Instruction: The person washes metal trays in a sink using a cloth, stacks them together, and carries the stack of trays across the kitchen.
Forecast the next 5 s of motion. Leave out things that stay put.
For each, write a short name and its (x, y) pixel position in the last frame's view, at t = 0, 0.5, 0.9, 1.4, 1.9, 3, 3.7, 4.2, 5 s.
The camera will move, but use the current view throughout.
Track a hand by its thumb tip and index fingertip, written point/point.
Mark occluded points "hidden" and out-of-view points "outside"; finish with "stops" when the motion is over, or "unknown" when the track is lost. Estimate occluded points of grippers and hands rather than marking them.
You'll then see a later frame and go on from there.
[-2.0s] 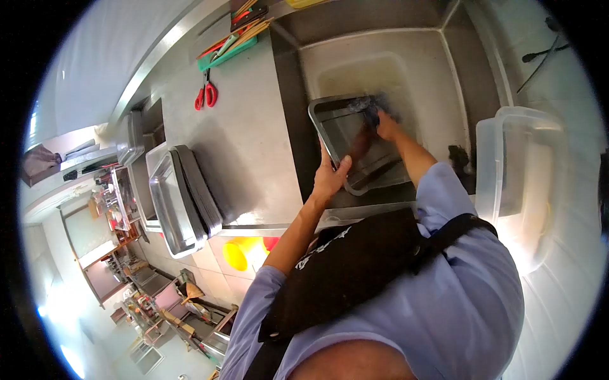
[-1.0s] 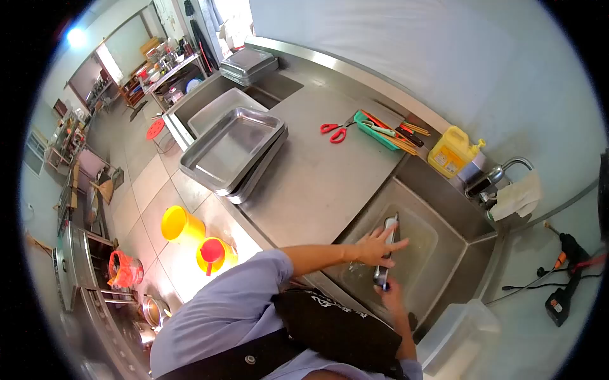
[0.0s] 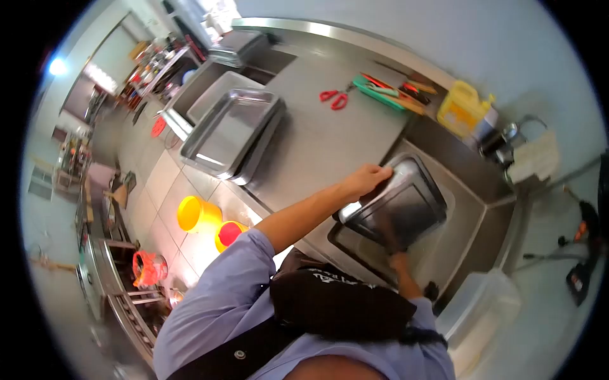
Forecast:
steel tray: (395, 204) (399, 217) (413, 216) (407, 215) (411, 217) (415, 213) (415, 204) (422, 212) (425, 220)
blue cloth: (413, 240) (421, 232) (451, 188) (423, 221) (436, 200) (432, 219) (440, 239) (439, 237) (438, 234)
left hand: (391, 169)/(389, 180) (402, 183)/(405, 198) (409, 222)/(412, 214) (391, 218)/(395, 212) (404, 222)/(399, 214) (411, 221)/(407, 211) (403, 183)/(409, 192) (395, 167)/(400, 177) (417, 232)/(413, 228)
right hand: (389, 259)/(394, 254) (408, 240)/(408, 235) (429, 190)/(431, 183) (412, 228)/(415, 228) (410, 206)/(420, 197) (412, 223)/(418, 217) (412, 239)/(416, 228) (403, 246)/(411, 242) (432, 223)/(429, 224)

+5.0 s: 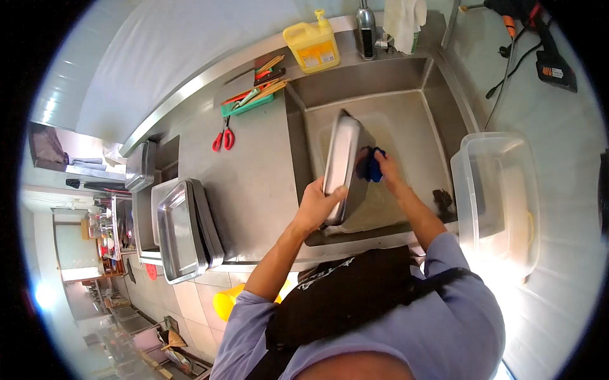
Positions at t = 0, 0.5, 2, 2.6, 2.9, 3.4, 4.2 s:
steel tray: (343, 169) (342, 185) (351, 183) (333, 178) (339, 241) (322, 189) (164, 243)
blue cloth: (374, 164) (388, 186) (358, 184) (385, 196) stops
left hand: (344, 186)/(341, 185) (326, 215)/(327, 213) (339, 187)/(325, 181) (322, 209)/(310, 174) (318, 254)/(324, 239) (280, 256)/(261, 236) (178, 269)/(178, 264)
right hand: (376, 153)/(376, 156) (380, 192)/(385, 177) (357, 179)/(355, 169) (373, 196)/(369, 189) (368, 175)/(368, 167) (349, 168)/(348, 154) (248, 193)/(251, 188)

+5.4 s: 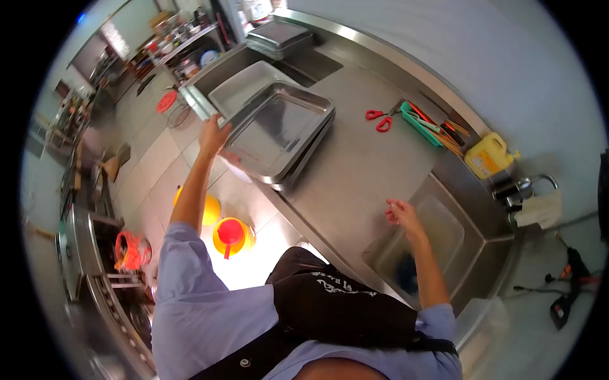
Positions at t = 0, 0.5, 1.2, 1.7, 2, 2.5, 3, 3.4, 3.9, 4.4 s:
steel tray: (276, 130) (273, 129) (272, 130) (272, 131) (272, 131) (273, 130) (271, 126) (278, 102) (380, 190) (378, 203)
blue cloth: (406, 273) (406, 273) (406, 273) (406, 273) (406, 273) (406, 273) (406, 273) (406, 273) (399, 262) (391, 272)
left hand: (229, 124)/(218, 115) (240, 120)/(238, 116) (293, 119)/(301, 115) (292, 120)/(305, 116) (296, 118)/(300, 115) (247, 110)/(246, 101) (243, 102)/(241, 98) (240, 86)/(246, 81) (355, 170)/(357, 163) (356, 190)/(357, 185)
right hand: (392, 203)/(387, 202) (300, 145)/(309, 142) (297, 146)/(310, 141) (297, 148)/(311, 142) (298, 146)/(312, 142) (302, 148)/(308, 147) (303, 152)/(310, 147) (364, 182)/(370, 171) (389, 266)/(402, 257) (389, 265)/(392, 262)

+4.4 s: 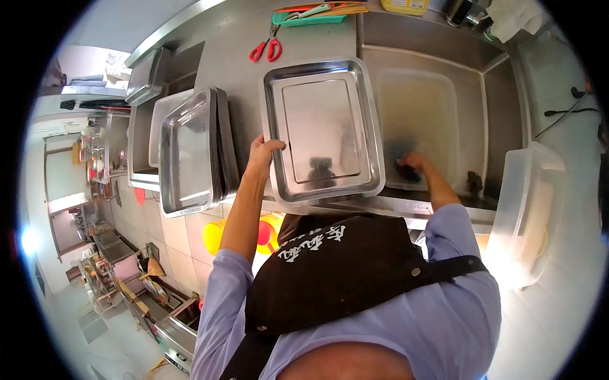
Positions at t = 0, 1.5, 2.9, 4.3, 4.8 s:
blue cloth: (407, 167) (333, 105) (325, 102) (321, 108) (295, 113)
left hand: (281, 144)/(281, 137) (303, 137)/(297, 112) unknown
right hand: (396, 166)/(399, 160) (339, 89)/(337, 69) (331, 89)/(331, 86) (323, 90)/(324, 83) (290, 103)/(285, 98)

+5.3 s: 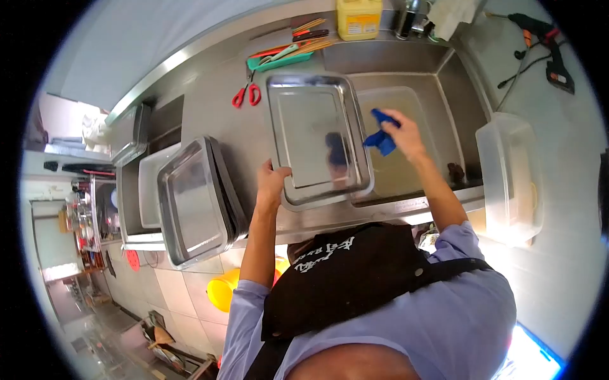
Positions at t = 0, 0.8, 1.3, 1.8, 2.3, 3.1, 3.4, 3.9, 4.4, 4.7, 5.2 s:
steel tray: (317, 140) (432, 133) (238, 132) (184, 218) (180, 209) (176, 185) (224, 94) (428, 72) (478, 127) (475, 122) (483, 145)
blue cloth: (382, 134) (388, 170) (388, 170) (388, 170) (388, 170) (388, 170) (388, 170) (388, 170) hidden hidden hidden
stack of steel trays: (200, 201) (200, 201) (200, 201) (200, 201) (195, 207) (192, 180) (226, 100) (382, 36) (430, 72) (425, 62) (447, 93)
left hand: (292, 168)/(289, 160) (370, 156)/(377, 134) (194, 178)/(185, 161) (167, 244)/(162, 234) (159, 241)/(148, 231) (156, 244)/(143, 228) (176, 177)/(160, 146) (425, 105)/(436, 92) (460, 153)/(492, 128) (474, 158)/(494, 105) (469, 165)/(509, 126)
right hand: (386, 125)/(381, 114) (422, 111)/(420, 108) (294, 120)/(306, 125) (205, 195)/(212, 190) (209, 194)/(214, 172) (227, 171)/(231, 145) (301, 80)/(306, 63) (450, 79)/(447, 82) (466, 109)/(464, 100) (459, 107)/(457, 104) (447, 110)/(440, 98)

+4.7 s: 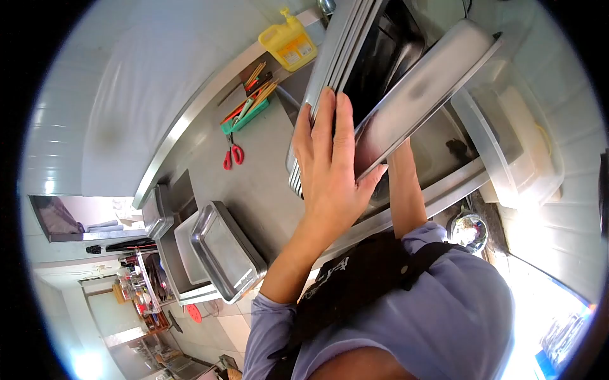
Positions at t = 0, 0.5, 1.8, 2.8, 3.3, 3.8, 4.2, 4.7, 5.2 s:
steel tray: (419, 100) (439, 120) (449, 134) (453, 140) (454, 143) (452, 139) (424, 113) (413, 115) (416, 95)
stack of steel trays: (341, 66) (382, 83) (394, 84) (391, 84) (394, 86) (397, 84) (364, 64) (351, 64) (351, 49)
left hand: (378, 163)/(352, 99) (378, 173)/(386, 109) (383, 171)/(403, 110) (379, 178)/(399, 114) (388, 180)/(411, 126) (382, 180)/(388, 109) (371, 165)/(353, 96) (353, 154)/(339, 93) (366, 146)/(347, 72)
right hand: (397, 91)/(399, 87) (384, 103)/(374, 94) (394, 112)/(383, 101) (393, 110)/(380, 99) (397, 123)/(384, 111) (399, 122)/(385, 109) (399, 97)/(383, 86) (403, 93)/(384, 82) (416, 93)/(407, 82)

